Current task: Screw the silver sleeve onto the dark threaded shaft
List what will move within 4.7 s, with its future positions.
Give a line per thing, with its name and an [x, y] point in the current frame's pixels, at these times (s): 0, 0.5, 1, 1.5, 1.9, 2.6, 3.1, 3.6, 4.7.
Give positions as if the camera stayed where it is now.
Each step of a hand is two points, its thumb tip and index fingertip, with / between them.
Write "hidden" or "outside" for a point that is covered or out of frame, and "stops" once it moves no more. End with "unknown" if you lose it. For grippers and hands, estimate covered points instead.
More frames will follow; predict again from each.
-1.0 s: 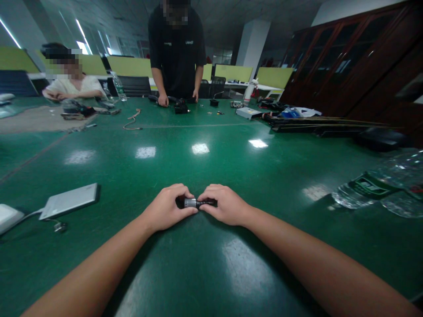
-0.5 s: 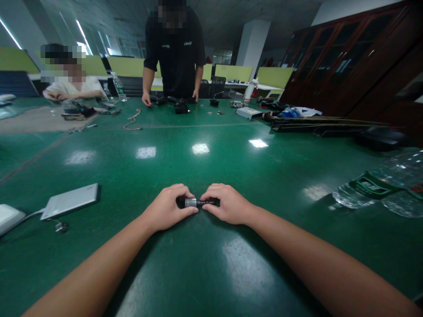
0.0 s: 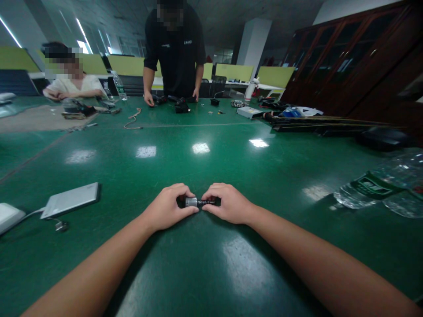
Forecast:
dark slim barrel with white lettering: [211, 202] [214, 200] [218, 198] [220, 194] [212, 200] [210, 202] [211, 203] [212, 202] [222, 194]
right hand: [204, 208]/[202, 204] [207, 206]/[206, 203] [211, 203]/[210, 201] [212, 200]/[211, 198] [204, 205]/[200, 201] [202, 208]/[198, 204] [204, 208]/[199, 205] [206, 209]/[202, 205] [215, 201]/[213, 199]

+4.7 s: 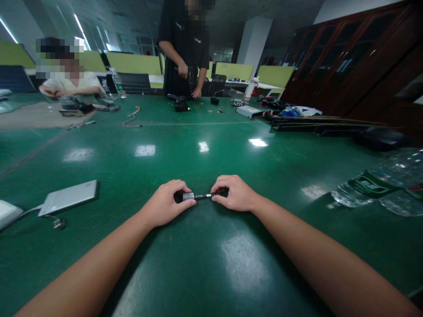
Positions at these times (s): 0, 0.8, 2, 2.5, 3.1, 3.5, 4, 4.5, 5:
dark slim barrel with white lettering: [221, 192] [211, 198] [209, 200] [210, 201] [213, 199] [215, 197] [223, 188] [218, 194] [209, 198]
right hand: [214, 198]/[212, 196] [203, 205]/[198, 199] [202, 207]/[198, 203] [203, 207]/[202, 204] [205, 205]/[205, 202] [207, 203]/[207, 200] [215, 192]/[215, 191] [211, 199]/[206, 196] [202, 202]/[197, 199]

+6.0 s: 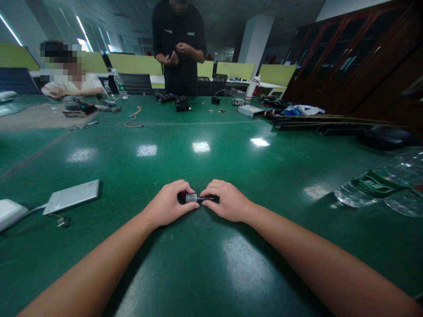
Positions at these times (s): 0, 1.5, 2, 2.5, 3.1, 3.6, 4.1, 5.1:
dark slim barrel with white lettering: [210, 198] [218, 195] [220, 193] [210, 199] [209, 200] [211, 200] [213, 199] [222, 192]
right hand: [203, 203]/[200, 200] [213, 199]/[209, 198] [216, 197]/[211, 196] [202, 203]/[197, 200] [202, 205]/[198, 201] [205, 204]/[200, 202] [207, 203]/[203, 201] [215, 197]/[211, 195]

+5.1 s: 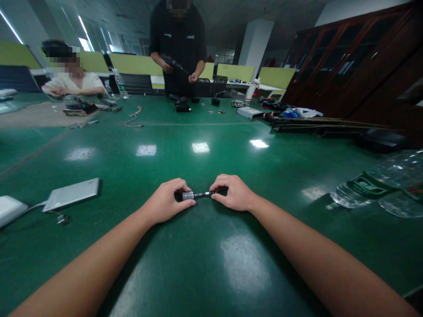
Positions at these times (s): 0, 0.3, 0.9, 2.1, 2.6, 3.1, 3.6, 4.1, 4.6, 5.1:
dark slim barrel with white lettering: [219, 191] [209, 198] [207, 200] [211, 199] [213, 198] [222, 188] [208, 200] stops
right hand: [213, 196]/[209, 194] [202, 203]/[199, 200] [199, 205]/[195, 201] [203, 204]/[200, 202] [205, 204]/[204, 201] [215, 194]/[213, 192] [201, 205]/[196, 200] [200, 204]/[195, 201] [201, 204]/[195, 201] [204, 204]/[198, 201]

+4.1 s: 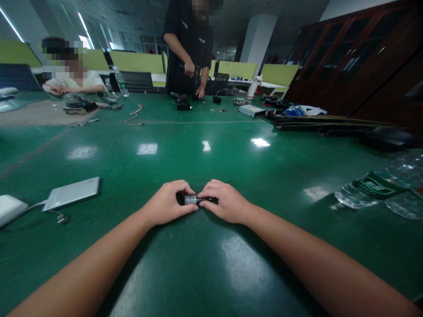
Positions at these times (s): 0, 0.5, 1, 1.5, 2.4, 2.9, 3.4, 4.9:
dark slim barrel with white lettering: [209, 200] [209, 200] [212, 199] [213, 198] [218, 197] [221, 193] [211, 199] [211, 201]
right hand: [201, 204]/[196, 201] [202, 204]/[197, 201] [205, 204]/[199, 201] [206, 204]/[205, 201] [211, 202]/[209, 200] [214, 200]/[212, 197] [204, 206]/[198, 199] [204, 207]/[200, 203]

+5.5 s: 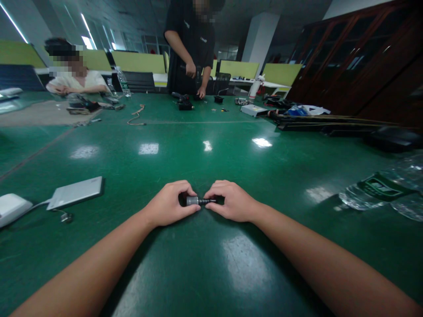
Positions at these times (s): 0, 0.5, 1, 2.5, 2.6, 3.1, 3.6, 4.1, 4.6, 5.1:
dark slim barrel with white lettering: [215, 200] [219, 197] [223, 190] [212, 200] [212, 200] [214, 199] [218, 198] [225, 192] [221, 194] [214, 198]
right hand: [207, 206]/[204, 203] [212, 202]/[209, 201] [218, 194]/[215, 193] [204, 205]/[200, 201] [204, 205]/[201, 201] [208, 205]/[205, 201] [212, 203]/[208, 201] [219, 198]/[216, 196] [214, 199]/[211, 196] [205, 204]/[201, 200]

